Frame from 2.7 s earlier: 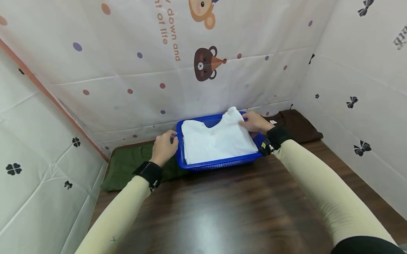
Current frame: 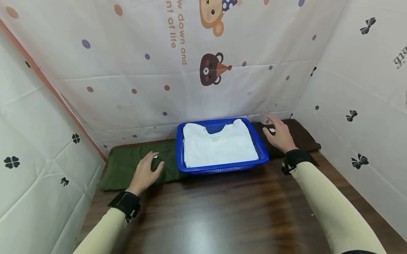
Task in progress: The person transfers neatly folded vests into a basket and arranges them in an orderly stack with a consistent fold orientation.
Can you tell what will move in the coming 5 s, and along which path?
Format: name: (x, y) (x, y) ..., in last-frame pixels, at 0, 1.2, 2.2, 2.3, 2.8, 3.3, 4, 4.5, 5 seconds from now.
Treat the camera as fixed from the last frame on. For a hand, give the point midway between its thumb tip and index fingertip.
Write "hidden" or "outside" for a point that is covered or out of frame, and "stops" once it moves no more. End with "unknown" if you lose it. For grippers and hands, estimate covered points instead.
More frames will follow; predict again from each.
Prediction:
brown folded shirt: (296, 136) (296, 136) (296, 150) (297, 152) (301, 163) (303, 177) (303, 187) (304, 189) (301, 190)
left hand: (160, 159) (158, 167) (158, 167) (158, 166) stops
right hand: (268, 123) (276, 147) (284, 160) (285, 162) (290, 174) (293, 188) (301, 193) (323, 167) (322, 171)

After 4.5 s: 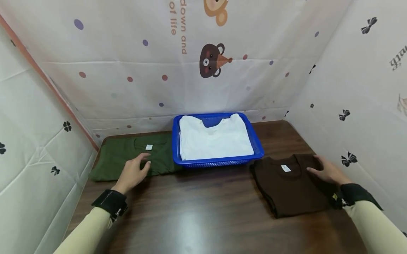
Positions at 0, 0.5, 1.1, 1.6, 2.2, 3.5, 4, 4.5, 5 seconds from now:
brown folded shirt: (298, 184) (296, 186) (287, 188) (283, 190) (263, 192) (218, 204) (218, 204) (215, 202) (214, 200)
left hand: (149, 159) (150, 159) (147, 158) (147, 161) (157, 176) (176, 196) (175, 195) (177, 187) (183, 186)
right hand: (316, 164) (314, 168) (310, 170) (305, 172) (284, 174) (246, 179) (245, 178) (238, 183) (236, 181)

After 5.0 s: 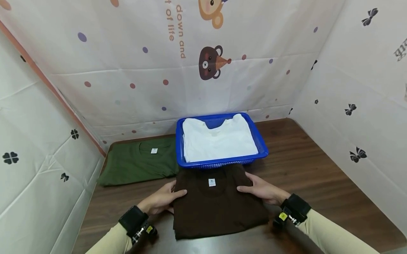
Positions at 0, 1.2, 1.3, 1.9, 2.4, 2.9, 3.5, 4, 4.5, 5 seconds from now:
brown folded shirt: (218, 200) (219, 203) (218, 201) (220, 177) (222, 155) (218, 142) (218, 133) (221, 129) stops
left hand: (187, 187) (206, 183) (208, 180) (198, 144) (181, 130) (178, 133) (184, 134) (184, 133) (184, 128) (188, 129)
right hand: (240, 181) (247, 197) (247, 197) (257, 182) (261, 144) (246, 114) (241, 102) stops

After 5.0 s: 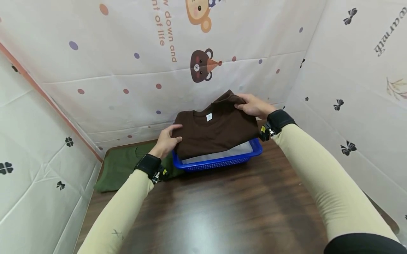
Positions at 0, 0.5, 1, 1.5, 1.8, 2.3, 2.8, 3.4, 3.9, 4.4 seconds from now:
brown folded shirt: (216, 129) (215, 134) (214, 137) (215, 138) stops
green folded shirt: (128, 165) (128, 165) (128, 165) (128, 165) (128, 165) (128, 165) (128, 165) (128, 165) (145, 163) hidden
left hand: (182, 131) (185, 139) (186, 138) (188, 146) (188, 147) (189, 148) (179, 141) (159, 156) (157, 164) unknown
right hand: (233, 101) (230, 105) (225, 110) (233, 116) (235, 120) (243, 120) (261, 120) (276, 136) (276, 140) (273, 144)

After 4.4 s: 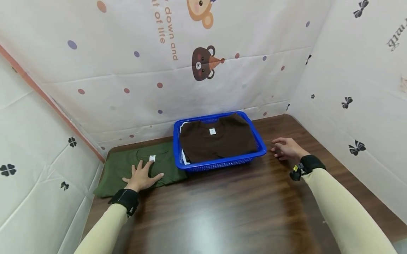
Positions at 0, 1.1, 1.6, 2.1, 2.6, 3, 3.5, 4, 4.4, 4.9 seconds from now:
green folded shirt: hidden (140, 192) (140, 206) (140, 211) (140, 211) (141, 212) (152, 212) (174, 212) (190, 212) (209, 210)
right hand: (277, 144) (277, 144) (276, 144) (276, 144) (279, 146) (283, 147) (283, 149) (280, 153) (276, 160) (272, 171)

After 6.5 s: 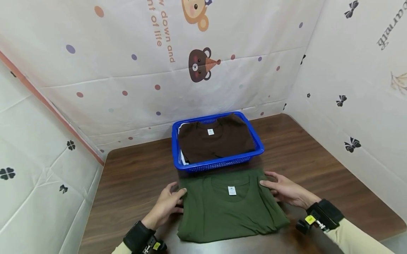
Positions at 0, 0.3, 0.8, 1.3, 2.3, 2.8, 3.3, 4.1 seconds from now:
green folded shirt: (230, 206) (229, 207) (229, 205) (231, 204) (244, 203) (241, 183) (238, 153) (220, 137)
left hand: (182, 188) (186, 195) (192, 192) (196, 191) (236, 177) (232, 158) (203, 139) (176, 133)
right hand: (266, 178) (260, 181) (255, 176) (259, 178) (269, 193) unknown

